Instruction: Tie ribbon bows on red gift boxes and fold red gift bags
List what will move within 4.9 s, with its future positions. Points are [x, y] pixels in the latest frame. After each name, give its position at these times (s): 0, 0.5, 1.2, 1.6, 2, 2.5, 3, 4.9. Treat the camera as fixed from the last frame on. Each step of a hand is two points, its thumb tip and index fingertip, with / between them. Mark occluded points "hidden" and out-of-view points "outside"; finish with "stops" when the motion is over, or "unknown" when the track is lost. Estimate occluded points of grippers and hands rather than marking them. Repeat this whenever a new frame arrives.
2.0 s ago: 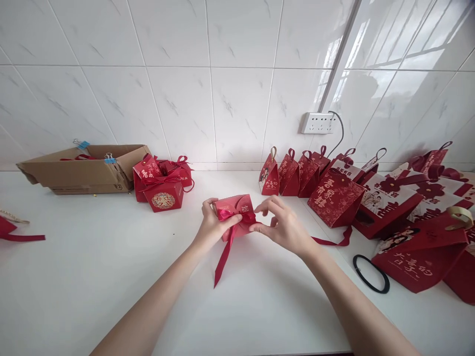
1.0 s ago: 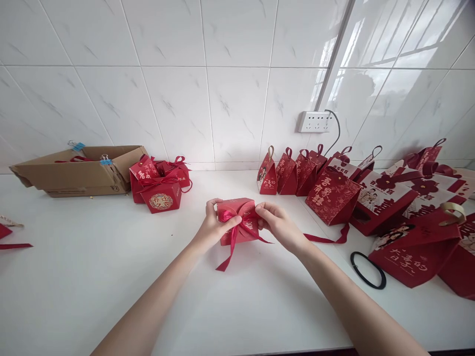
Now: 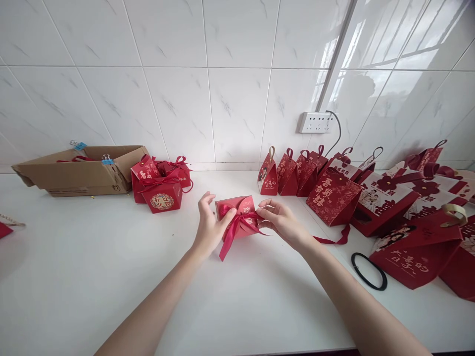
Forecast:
left hand: [232, 208]/[217, 199] [225, 207]/[223, 213] [225, 208]/[224, 216] [225, 207]/[224, 215] [226, 206]/[224, 216] [236, 211]/[224, 197] [244, 215]/[226, 198] [243, 213]/[224, 201]
right hand: [255, 207]/[259, 210] [258, 207]/[260, 204] [260, 204]/[265, 204] [259, 205]/[266, 202] [261, 203]/[270, 204] [259, 202]/[263, 203] [261, 199]/[262, 205] [258, 218]/[263, 222]

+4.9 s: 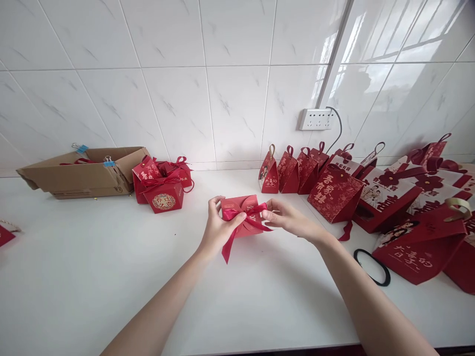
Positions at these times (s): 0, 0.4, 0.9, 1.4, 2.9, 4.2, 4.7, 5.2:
right hand: [259, 216]/[264, 220] [258, 202]/[265, 212] [263, 197]/[263, 209] [253, 240]/[252, 192] [259, 203]/[265, 216] [257, 234]/[263, 239] [255, 236]/[264, 244] [261, 247]/[269, 263]

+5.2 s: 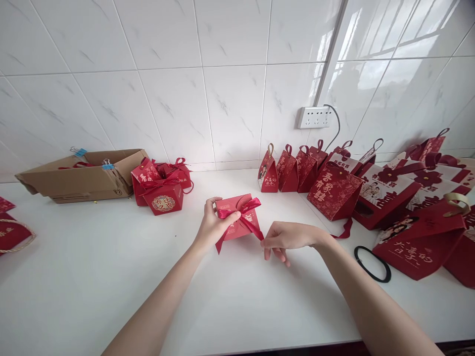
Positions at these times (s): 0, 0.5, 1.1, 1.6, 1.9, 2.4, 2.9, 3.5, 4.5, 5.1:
light red gift box with gold lettering and ribbon bow: [237, 216] [240, 218] [240, 218] [241, 217] [244, 213] [244, 213] [244, 212] [241, 213] [256, 193] [245, 207]
left hand: [239, 211]/[222, 201] [243, 214]/[226, 201] [242, 214]/[225, 202] [237, 207]/[228, 199] [230, 205]/[222, 208] [230, 206]/[220, 219] [229, 205]/[220, 217] [228, 204]/[218, 218] [244, 224]/[242, 237] [213, 195]/[218, 187]
right hand: [262, 247]/[270, 262] [255, 203]/[261, 213] [260, 205]/[257, 198] [250, 240]/[250, 191] [253, 235]/[253, 189] [259, 198]/[263, 210] [261, 200]/[267, 210] [257, 242]/[256, 190] [257, 212]/[280, 173] [252, 227]/[268, 178]

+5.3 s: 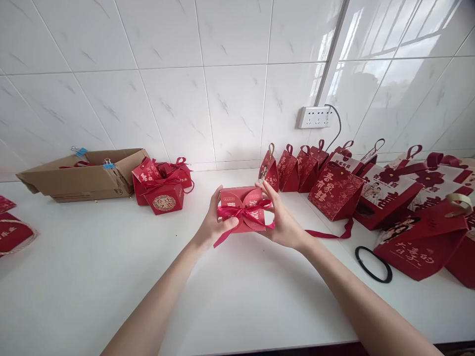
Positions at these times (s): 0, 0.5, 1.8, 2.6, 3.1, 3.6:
light red gift box with gold lettering and ribbon bow: [242, 209] [235, 210] [229, 207] [230, 207] [224, 203] [238, 215]
left hand: [239, 215]/[222, 187] [240, 210]/[217, 193] [229, 201]/[210, 194] [232, 203]/[210, 192] [223, 197]/[209, 190] [238, 209]/[223, 194]
right hand: [252, 228]/[264, 181] [252, 223]/[256, 188] [249, 215]/[253, 228] [244, 222]/[249, 239] [257, 227]/[259, 206] [252, 238]/[251, 190]

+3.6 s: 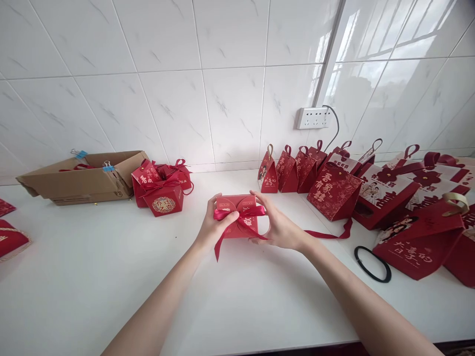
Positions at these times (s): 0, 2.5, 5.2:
red gift box with round gold emblem and ribbon: [163, 199] [163, 199] [249, 219]
left hand: [237, 210]/[222, 195] [240, 231]/[245, 218] unknown
right hand: [251, 239]/[249, 191] [194, 230]/[196, 219] [260, 213]/[259, 198]

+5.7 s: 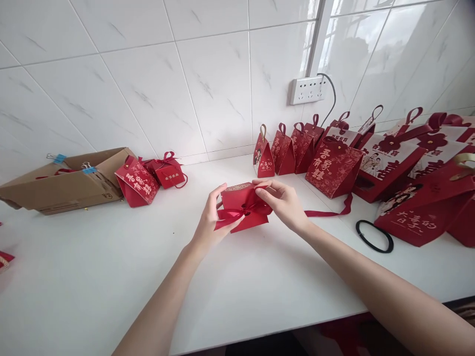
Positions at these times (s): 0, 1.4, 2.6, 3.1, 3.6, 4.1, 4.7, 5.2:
red gift box with round gold emblem and ribbon: [245, 207] [248, 205] [242, 205] [246, 205] [250, 207] [253, 204] [243, 207] [232, 208]
left hand: [244, 217]/[229, 186] [241, 220]/[226, 184] [221, 194]/[219, 204] [227, 198]/[223, 209] [253, 231]/[234, 191] [243, 214]/[239, 214] [210, 190]/[214, 196] [192, 189]/[193, 195]
right hand: [257, 190]/[255, 193] [261, 183]/[256, 186] [258, 186]/[258, 201] [261, 186]/[262, 193] [259, 190]/[264, 184] [262, 186]/[264, 188] [273, 177]/[276, 181] [290, 166]/[297, 172]

